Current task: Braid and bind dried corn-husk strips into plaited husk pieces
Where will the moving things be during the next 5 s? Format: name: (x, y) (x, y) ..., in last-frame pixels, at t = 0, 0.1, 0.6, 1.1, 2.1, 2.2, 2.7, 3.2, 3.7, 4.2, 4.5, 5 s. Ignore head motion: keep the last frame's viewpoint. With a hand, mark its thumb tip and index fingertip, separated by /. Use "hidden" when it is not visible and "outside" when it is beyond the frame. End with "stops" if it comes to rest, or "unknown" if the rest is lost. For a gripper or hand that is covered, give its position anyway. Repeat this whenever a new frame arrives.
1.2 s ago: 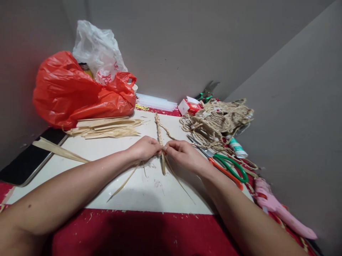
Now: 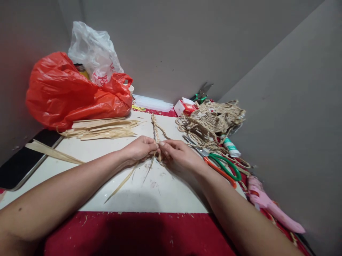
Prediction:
left hand: (161, 147)/(158, 152) (161, 147)/(157, 152) (157, 150)/(156, 155) (158, 158)/(162, 159) (157, 147)/(155, 154) (156, 148)/(156, 155) (157, 148)/(158, 155) (159, 151)/(156, 155) (160, 151)/(156, 156) (163, 149)/(157, 155) (160, 152)/(157, 157) (162, 152)/(157, 158)
right hand: (159, 142)/(161, 152) (157, 144)/(159, 155) (156, 147)/(166, 155) (155, 151)/(166, 159) (159, 150)/(159, 154) (159, 150)/(158, 155) (159, 152)/(161, 158) (164, 151)/(168, 160) (159, 159)/(160, 165) (160, 143)/(160, 154) (156, 147)/(164, 155) (157, 146)/(169, 156)

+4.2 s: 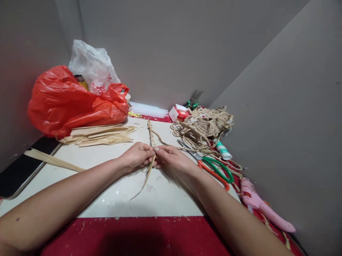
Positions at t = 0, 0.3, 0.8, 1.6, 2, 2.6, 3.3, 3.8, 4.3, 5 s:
long dried corn-husk strip: (53, 160) (53, 160) (53, 160) (71, 173) (78, 182) (110, 179) (143, 185) (150, 179) (143, 188) (153, 180)
left hand: (158, 153)/(152, 159) (156, 156)/(153, 161) (158, 157)/(153, 162) (70, 160)/(59, 166) (95, 157)/(102, 141) (131, 155)/(130, 158) (157, 161)/(152, 157) (151, 149)/(149, 153) (154, 156)/(150, 159) (154, 150)/(149, 152)
right hand: (155, 148)/(156, 158) (152, 152)/(160, 160) (153, 151)/(164, 160) (151, 155)/(164, 163) (153, 154)/(163, 163) (153, 152)/(164, 163) (154, 150)/(165, 160) (153, 150)/(156, 162) (153, 152)/(156, 162) (151, 154)/(159, 162)

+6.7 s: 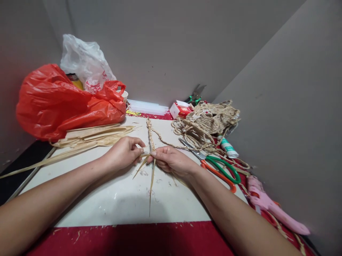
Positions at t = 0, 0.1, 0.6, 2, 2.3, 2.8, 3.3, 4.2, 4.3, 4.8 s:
left hand: (145, 151)/(146, 155) (145, 150)/(145, 155) (149, 154)/(153, 159) (150, 157)/(150, 167) (153, 159)/(154, 166) (151, 166)/(154, 167) (145, 150)/(147, 149) (154, 156)/(149, 163) (154, 157)/(150, 163) (149, 158)/(149, 164)
right hand: (151, 153)/(150, 162) (152, 153)/(149, 162) (152, 151)/(150, 162) (149, 155)/(158, 166) (148, 152)/(153, 164) (146, 157)/(154, 168) (151, 157)/(152, 161) (150, 158)/(154, 166) (152, 158)/(155, 166) (155, 159)/(159, 168)

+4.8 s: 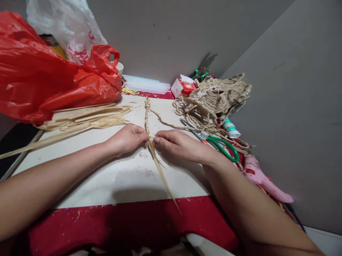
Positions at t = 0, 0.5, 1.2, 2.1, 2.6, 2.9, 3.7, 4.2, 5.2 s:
left hand: (148, 139)/(148, 146) (151, 141)/(144, 149) (154, 139)/(146, 144) (149, 139)/(147, 146) (147, 154)/(146, 154) (149, 154)/(144, 157) (147, 141)/(148, 149) (153, 139)/(151, 149) unknown
right hand: (155, 141)/(159, 150) (151, 147)/(154, 158) (153, 130)/(155, 142) (150, 134)/(159, 144) (147, 138)/(159, 150) (148, 140)/(152, 147) (150, 141)/(151, 147) (151, 141)/(152, 149) (129, 129)/(121, 127)

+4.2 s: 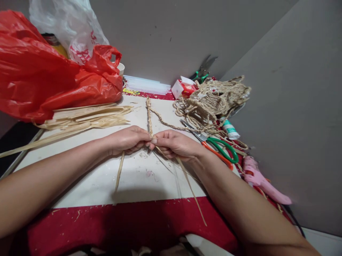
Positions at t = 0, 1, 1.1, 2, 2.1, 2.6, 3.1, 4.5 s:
plaited corn-husk braid: (150, 123) hidden hidden (147, 123) (148, 123) (145, 122) (144, 122) (140, 120)
long dried corn-husk strip: (47, 140) (47, 140) (47, 140) (135, 151) (165, 168) (150, 185) (148, 188) (294, 183)
right hand: (151, 141)/(153, 149) (130, 129)/(122, 127) (103, 125)/(93, 122) (172, 125)/(173, 124) (183, 138)/(188, 137) (143, 159)/(151, 161) (144, 159)/(151, 162) (275, 131)/(262, 147)

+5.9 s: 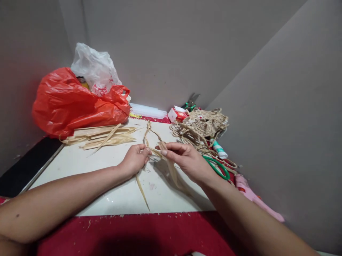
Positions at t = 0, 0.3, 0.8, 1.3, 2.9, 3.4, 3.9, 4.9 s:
plaited corn-husk braid: (146, 139) (145, 138) (146, 138) (146, 139) (148, 152) (150, 141) (152, 140) (154, 140)
long dried corn-husk strip: (172, 169) (160, 190) (150, 196) (146, 195) (136, 145) (178, 155) (158, 157) (173, 175)
left hand: (151, 148)/(151, 155) (149, 147)/(150, 152) (150, 147)/(150, 153) (151, 148)/(151, 154) (153, 150)/(154, 153) (155, 150)/(156, 156) (158, 151)/(153, 159) (159, 152)/(153, 159)
right hand: (161, 154)/(158, 153) (149, 163)/(156, 167) (144, 168)/(150, 172) (145, 167)/(151, 171) (125, 127)/(133, 137) (173, 145)/(169, 145) (162, 155)/(162, 159) (160, 154)/(157, 158)

